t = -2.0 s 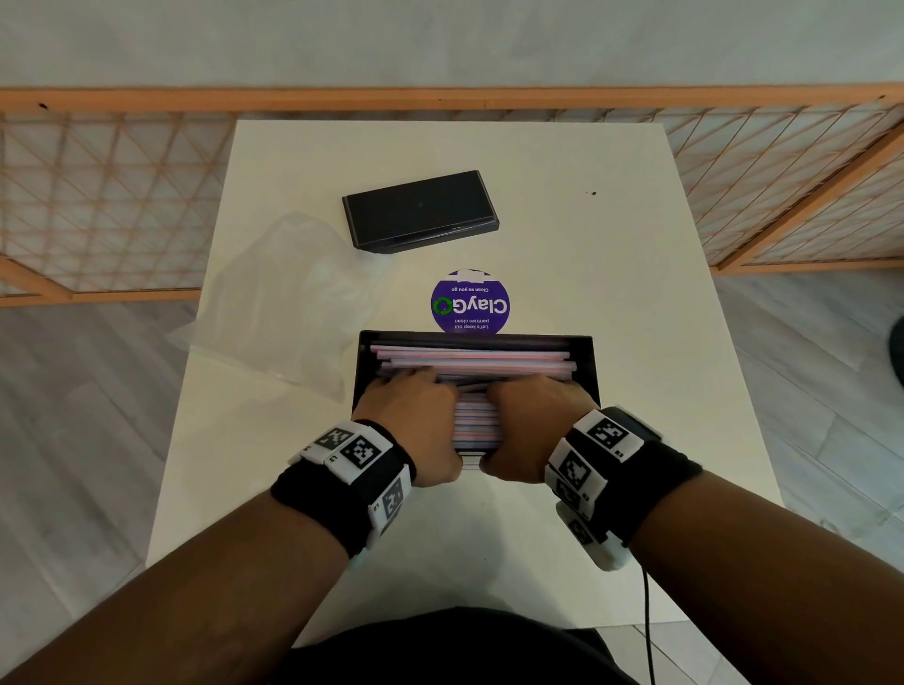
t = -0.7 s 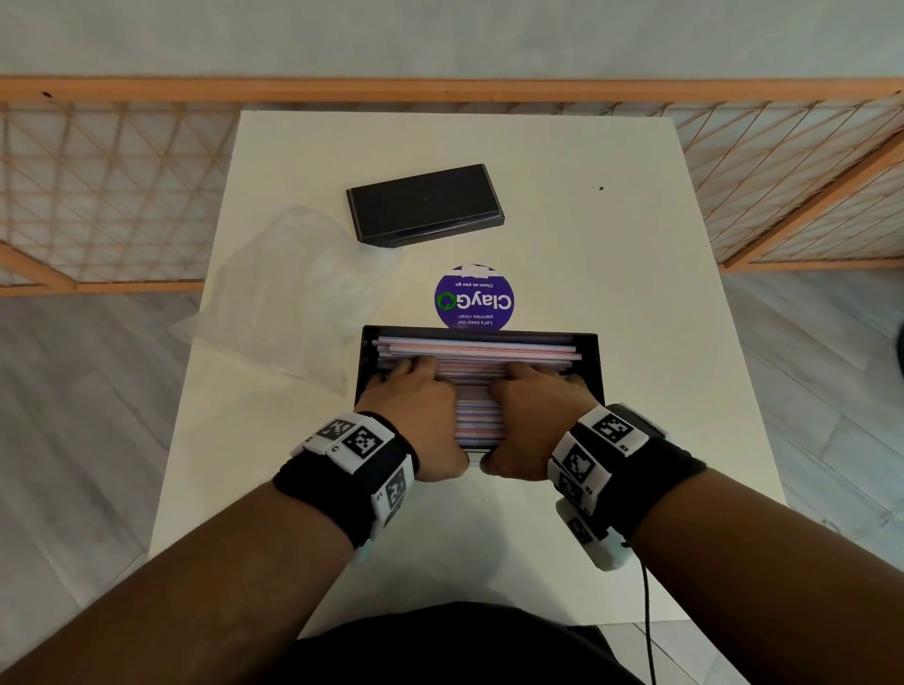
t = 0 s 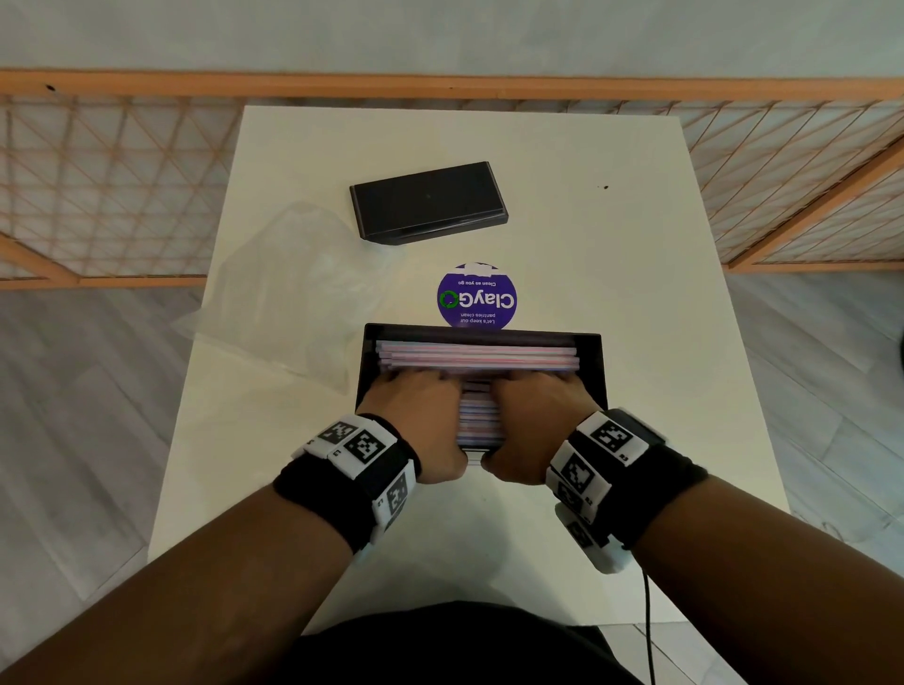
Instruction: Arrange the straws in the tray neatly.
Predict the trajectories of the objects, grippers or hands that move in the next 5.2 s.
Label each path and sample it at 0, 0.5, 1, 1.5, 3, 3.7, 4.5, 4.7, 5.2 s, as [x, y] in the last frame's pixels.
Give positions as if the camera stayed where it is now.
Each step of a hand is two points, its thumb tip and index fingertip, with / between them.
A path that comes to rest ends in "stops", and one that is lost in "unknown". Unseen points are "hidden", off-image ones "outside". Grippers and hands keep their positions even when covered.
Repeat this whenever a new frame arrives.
left hand: [461, 450]/[460, 406] [456, 448]/[462, 408] [453, 453]/[453, 422] [454, 449]/[455, 413] [447, 458]/[448, 439] [453, 451]/[453, 416] [443, 453]/[445, 440] [449, 453]/[449, 431] [448, 458]/[454, 422]
right hand: [487, 455]/[495, 414] [491, 453]/[498, 420] [495, 453]/[499, 422] [492, 452]/[497, 414] [496, 459]/[506, 440] [498, 453]/[506, 436] [503, 456]/[506, 442] [502, 458]/[503, 436] [499, 474]/[504, 442]

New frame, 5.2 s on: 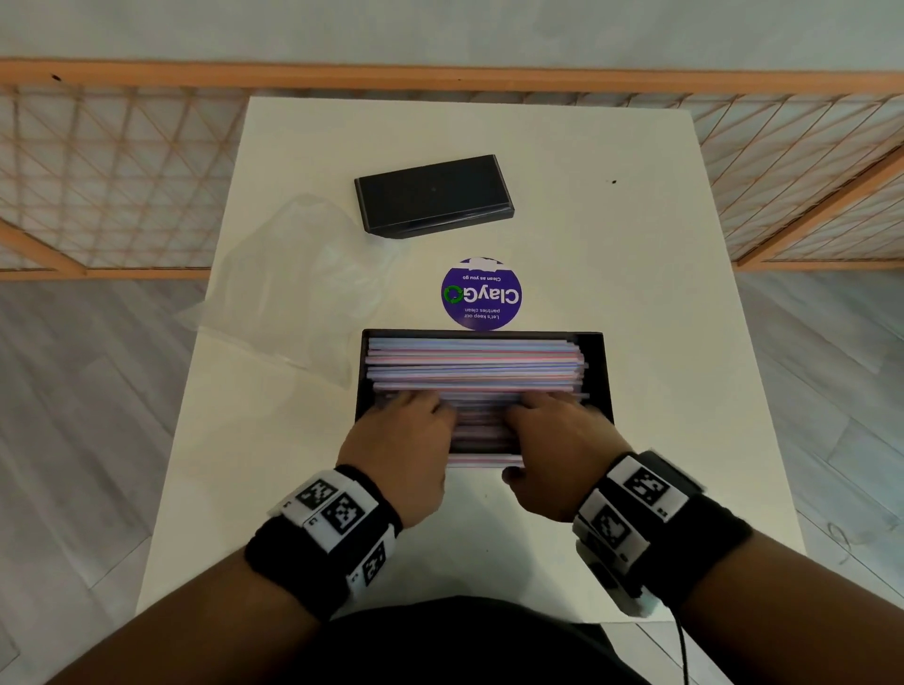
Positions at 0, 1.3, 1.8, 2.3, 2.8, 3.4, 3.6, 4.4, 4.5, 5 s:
left hand: [450, 454]/[456, 418] [452, 462]/[450, 440] [469, 467]/[471, 446] [465, 468]/[456, 453] [447, 456]/[441, 454] [438, 464]/[440, 455] [445, 475]/[440, 365] [329, 404]/[335, 401] [364, 444]/[368, 435] [407, 460]/[407, 452]
right hand: [501, 471]/[507, 439] [501, 465]/[509, 435] [499, 463]/[507, 433] [505, 471]/[511, 459] [510, 463]/[515, 455] [502, 463]/[511, 448] [517, 478]/[525, 414] [569, 493]/[592, 472] [555, 488]/[572, 456] [538, 481]/[537, 453]

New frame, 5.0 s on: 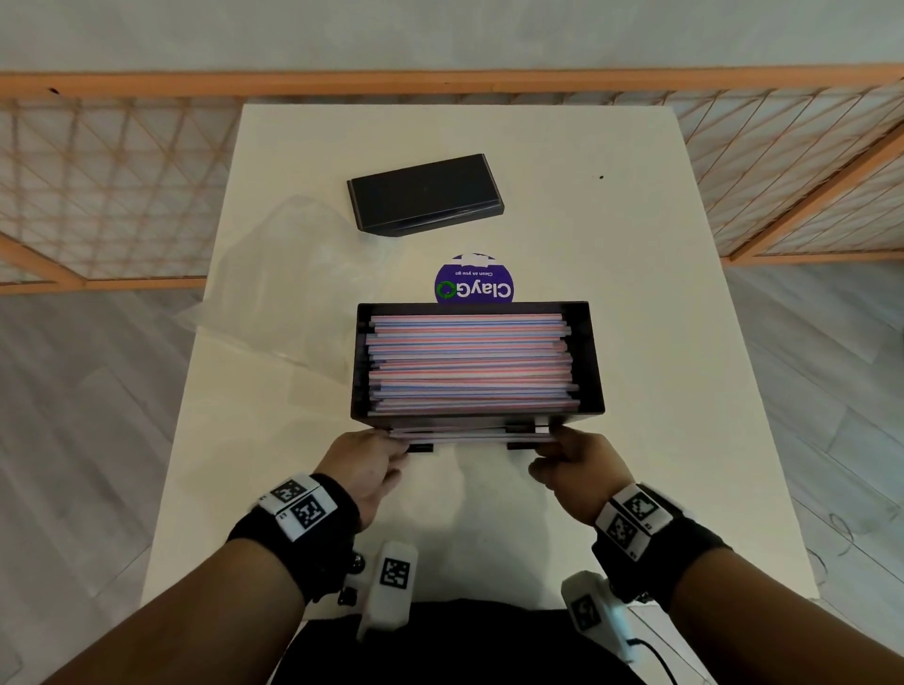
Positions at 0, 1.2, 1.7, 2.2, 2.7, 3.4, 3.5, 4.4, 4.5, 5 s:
black straw dispenser tray: [476, 366] [476, 366] [476, 366] [477, 353] [479, 352] [485, 306] [489, 307] [483, 354] stops
pile of pink and blue straws: [470, 363] [470, 363] [470, 363] [469, 348] [464, 346] [482, 303] [487, 307] [477, 345] stops
small bunch of striped straws: [472, 436] [482, 473] [496, 396] hidden hidden hidden hidden hidden hidden hidden
left hand: [404, 450]/[403, 443] [402, 438]/[405, 444] [390, 360]/[394, 364] [386, 371]/[395, 364] [354, 327]/[350, 341] [356, 274]/[414, 293] [348, 277]/[409, 296] [427, 266]/[449, 310] [429, 269]/[451, 308] [437, 282]/[455, 318]
right hand: [534, 468]/[532, 441] [539, 427]/[539, 440] [604, 371]/[578, 388] [530, 386]/[541, 357] [490, 405]/[472, 375] [612, 276]/[612, 310] [620, 282]/[616, 318] [512, 304]/[510, 319] [504, 300]/[496, 315] [498, 301]/[490, 309]

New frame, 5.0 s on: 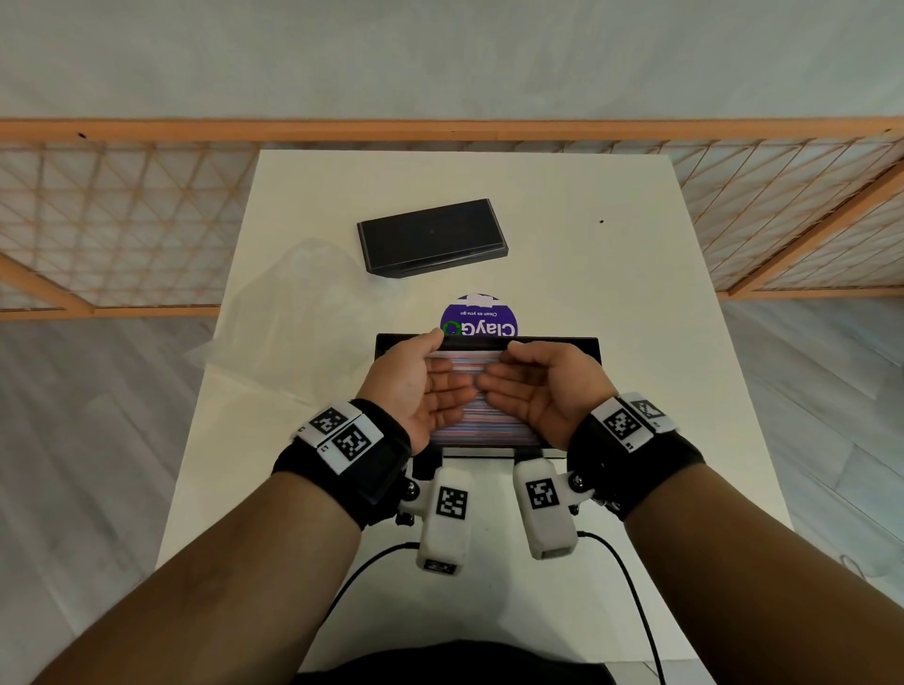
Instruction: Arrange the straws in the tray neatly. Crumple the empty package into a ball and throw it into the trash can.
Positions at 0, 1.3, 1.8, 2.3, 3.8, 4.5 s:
pile of pink and blue straws: [479, 397] [478, 400] [478, 403] [475, 434] stops
clear plastic package: [301, 318] [301, 318] [301, 318] [301, 318] [496, 332] [436, 408]
left hand: [445, 329]/[461, 363] [451, 332]/[455, 362] [452, 333]/[456, 361] [332, 376]/[316, 346] [496, 407]/[481, 241] [432, 480]/[398, 388]
right hand: [504, 348]/[496, 355] [511, 348]/[508, 362] [515, 345]/[505, 353] [632, 255]/[592, 294] [463, 283]/[438, 289] [374, 393]/[366, 424]

